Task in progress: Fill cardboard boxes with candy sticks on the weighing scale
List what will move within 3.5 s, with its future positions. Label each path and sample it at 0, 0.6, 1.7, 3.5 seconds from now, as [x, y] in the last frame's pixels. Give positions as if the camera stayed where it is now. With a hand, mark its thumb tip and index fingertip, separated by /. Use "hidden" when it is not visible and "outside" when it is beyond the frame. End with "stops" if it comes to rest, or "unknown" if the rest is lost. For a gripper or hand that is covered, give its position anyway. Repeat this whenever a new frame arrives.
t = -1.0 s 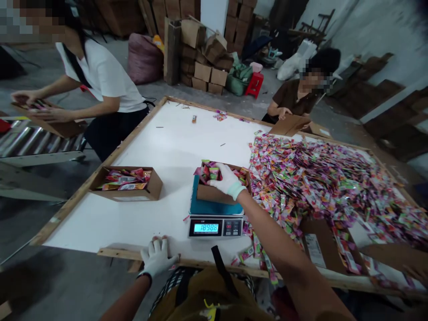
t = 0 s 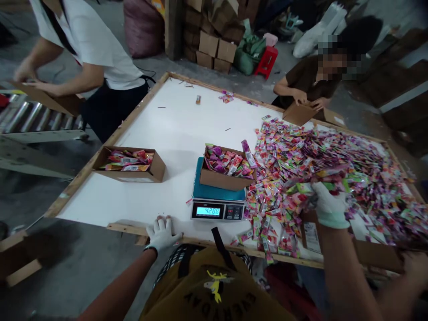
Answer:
left hand: [180, 233]/[167, 217] [179, 232]/[167, 217] [180, 232]/[168, 217] [181, 201]/[177, 197]

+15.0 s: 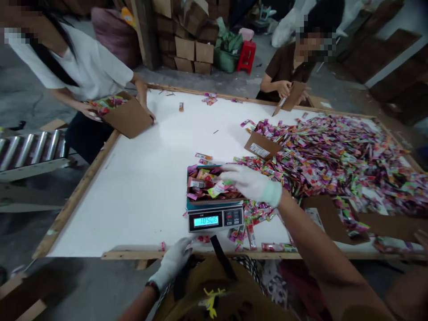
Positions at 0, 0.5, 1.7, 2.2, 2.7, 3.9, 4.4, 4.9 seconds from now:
left hand: [190, 248]/[192, 240] [197, 247]/[199, 248] [237, 264]/[242, 253] [177, 218]/[177, 210] [197, 173]/[188, 161] [189, 182]/[188, 175] [209, 182]/[213, 173] [199, 176]/[202, 171]
right hand: [236, 185]/[220, 179] [256, 225]/[255, 210] [193, 187]/[191, 185] [277, 185]/[277, 180] [260, 188]/[257, 180] [273, 195]/[271, 181] [242, 184]/[246, 167] [240, 187]/[244, 170]

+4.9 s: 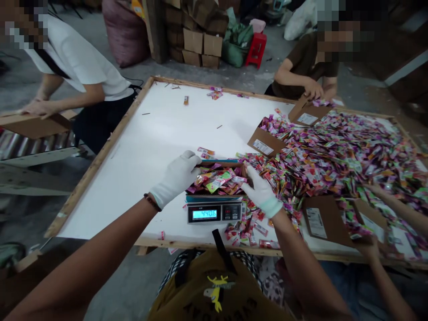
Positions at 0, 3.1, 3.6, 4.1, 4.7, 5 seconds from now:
cardboard box of candy sticks: [217, 180] [126, 165] stops
cardboard box of candy sticks: [329, 220] [240, 179] [228, 177] stops
left hand: [198, 168]/[201, 164] [203, 177]/[205, 171] [175, 183]/[181, 182] [184, 184]/[184, 179] [215, 176]/[213, 178] [246, 183]/[254, 170]
right hand: [239, 182]/[244, 165] [245, 198]/[238, 193] [268, 186]/[271, 176] [260, 209]/[262, 205] [254, 179]/[254, 169] [253, 188]/[252, 176]

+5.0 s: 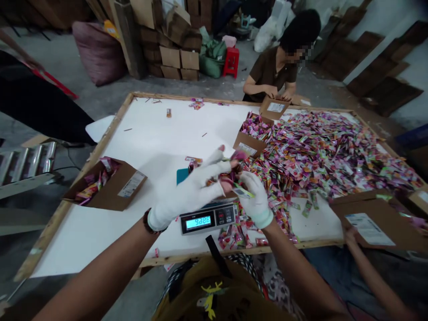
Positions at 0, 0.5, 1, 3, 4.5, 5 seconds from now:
cardboard box of candy sticks: [215, 183] [215, 183] [215, 183] [215, 183] hidden [147, 186]
left hand: [226, 184]/[233, 171] [197, 171]/[195, 170] [216, 207]/[217, 197] [174, 186]/[174, 183] unknown
right hand: [238, 188]/[235, 177] [211, 184]/[211, 177] [208, 185]/[209, 181] [252, 226]/[249, 227] [254, 231]/[253, 221] unknown

